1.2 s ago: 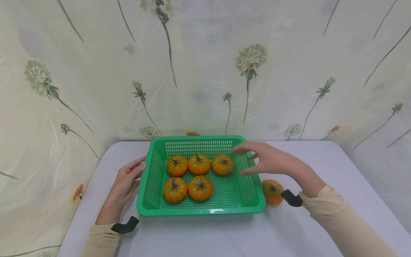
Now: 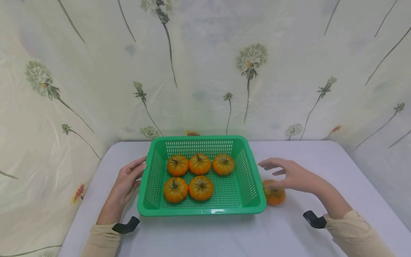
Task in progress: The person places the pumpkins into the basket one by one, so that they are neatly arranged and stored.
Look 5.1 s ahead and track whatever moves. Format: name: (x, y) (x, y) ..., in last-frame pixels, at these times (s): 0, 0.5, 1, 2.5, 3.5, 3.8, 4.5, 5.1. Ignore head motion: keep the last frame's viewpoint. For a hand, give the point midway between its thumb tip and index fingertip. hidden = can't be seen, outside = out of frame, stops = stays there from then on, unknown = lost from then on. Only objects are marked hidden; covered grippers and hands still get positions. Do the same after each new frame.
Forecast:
small orange pumpkin: (274, 193) (274, 193) (274, 193) (277, 179) (265, 166) (257, 166) (223, 194) (223, 194)
right hand: (267, 174) (273, 183) (275, 186) (281, 174) (268, 162) (260, 162) (243, 166) (227, 180)

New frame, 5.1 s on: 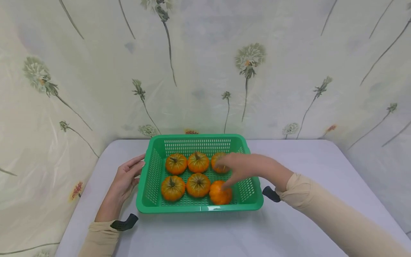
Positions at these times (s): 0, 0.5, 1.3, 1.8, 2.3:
right hand: (225, 178) (222, 190) (231, 189) (234, 189) (237, 182)

